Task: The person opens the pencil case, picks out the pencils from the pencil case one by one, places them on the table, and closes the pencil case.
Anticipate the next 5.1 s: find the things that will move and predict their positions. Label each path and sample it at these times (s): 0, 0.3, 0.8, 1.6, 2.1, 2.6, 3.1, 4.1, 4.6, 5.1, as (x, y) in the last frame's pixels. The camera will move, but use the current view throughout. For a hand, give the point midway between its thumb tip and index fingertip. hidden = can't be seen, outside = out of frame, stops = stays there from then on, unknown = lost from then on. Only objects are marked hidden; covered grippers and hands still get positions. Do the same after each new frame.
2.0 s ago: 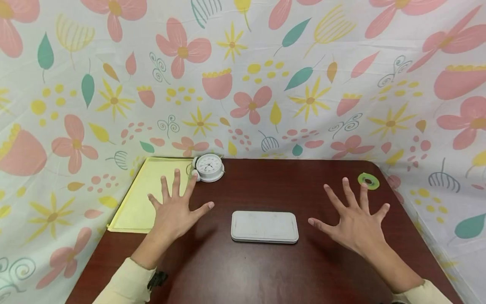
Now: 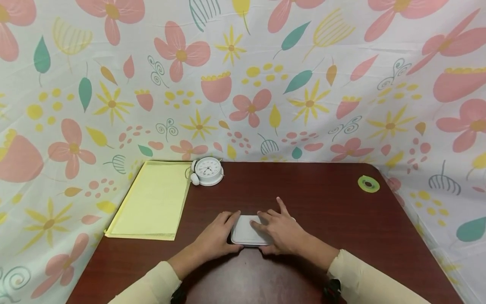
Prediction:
red pencil: hidden hidden hidden hidden hidden hidden hidden hidden (260, 222) (273, 210)
right hand: (263, 236) (262, 235) (262, 227) (276, 203) (277, 221) (277, 221) (268, 223) (265, 224) (266, 222) (276, 212)

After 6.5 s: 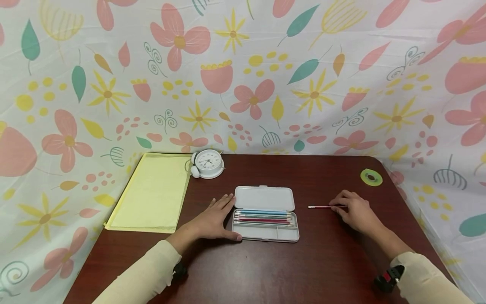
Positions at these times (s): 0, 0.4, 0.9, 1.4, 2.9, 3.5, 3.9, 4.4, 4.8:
right hand: (338, 207) (338, 207) (329, 203) (289, 216) (277, 214) (272, 212) (279, 213) (268, 211) (258, 211)

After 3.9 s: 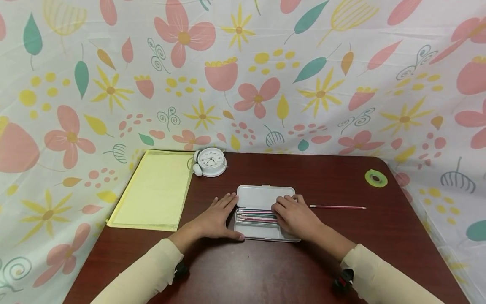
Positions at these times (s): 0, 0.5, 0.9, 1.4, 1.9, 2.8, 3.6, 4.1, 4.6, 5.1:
red pencil: (264, 211) (261, 212) (266, 209) (272, 205) (293, 200) (336, 204) stops
right hand: (282, 214) (271, 211) (261, 211) (269, 208) (286, 203) (331, 206) (333, 208) (332, 205) (323, 205) (296, 211)

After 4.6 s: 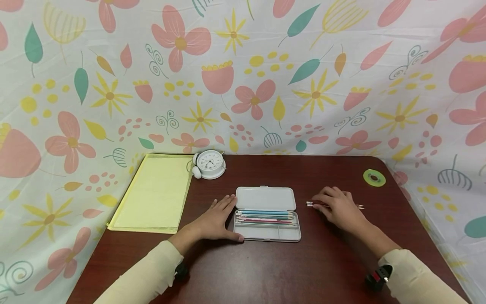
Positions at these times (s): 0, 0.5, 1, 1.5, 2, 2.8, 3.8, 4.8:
blue pencil: hidden hidden hidden hidden hidden (259, 214) (267, 210) (325, 205)
right hand: (321, 204) (294, 211) (276, 221) (271, 219) (271, 219) (270, 219) (280, 209) (326, 207)

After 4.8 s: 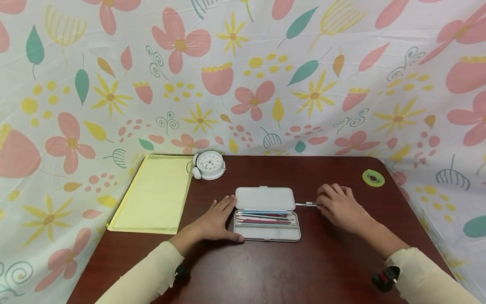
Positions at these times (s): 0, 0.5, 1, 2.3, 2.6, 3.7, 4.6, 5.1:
blue pencil: (324, 205) (335, 208) stops
right hand: (326, 208) (336, 211) (338, 210) (301, 209) (283, 219) (278, 224) (268, 219) (262, 218)

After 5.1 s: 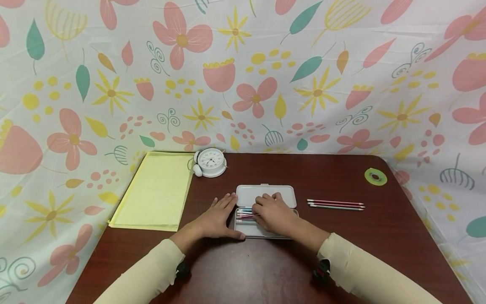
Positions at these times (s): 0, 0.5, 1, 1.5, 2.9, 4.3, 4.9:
red pencil: (262, 215) (275, 208) (295, 203) (319, 204) (335, 210) (339, 210) (339, 210)
right hand: (263, 216) (272, 210) (293, 205) (318, 206) (337, 211) (281, 222) (281, 222)

